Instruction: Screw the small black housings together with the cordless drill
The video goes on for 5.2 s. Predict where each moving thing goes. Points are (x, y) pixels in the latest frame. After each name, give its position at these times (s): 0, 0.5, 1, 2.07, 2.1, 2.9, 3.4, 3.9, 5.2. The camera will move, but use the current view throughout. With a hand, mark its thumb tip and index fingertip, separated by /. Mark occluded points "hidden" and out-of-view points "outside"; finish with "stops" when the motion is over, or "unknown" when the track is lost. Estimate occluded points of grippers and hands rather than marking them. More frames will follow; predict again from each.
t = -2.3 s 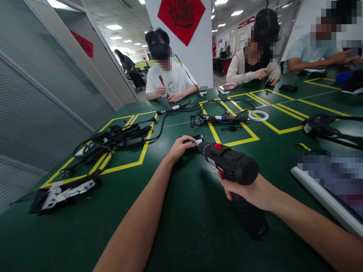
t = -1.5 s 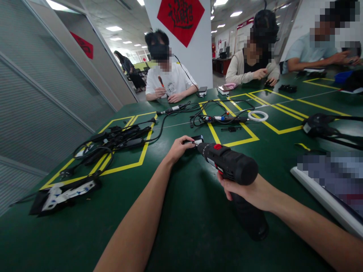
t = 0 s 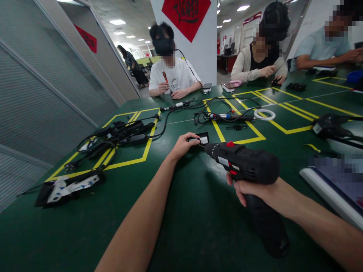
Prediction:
black and red cordless drill: (251, 174) (247, 171) (247, 172) (243, 176) stops
right hand: (234, 187)/(230, 186) (231, 184)/(228, 185) (231, 186)/(229, 185) (228, 189)/(225, 182) stops

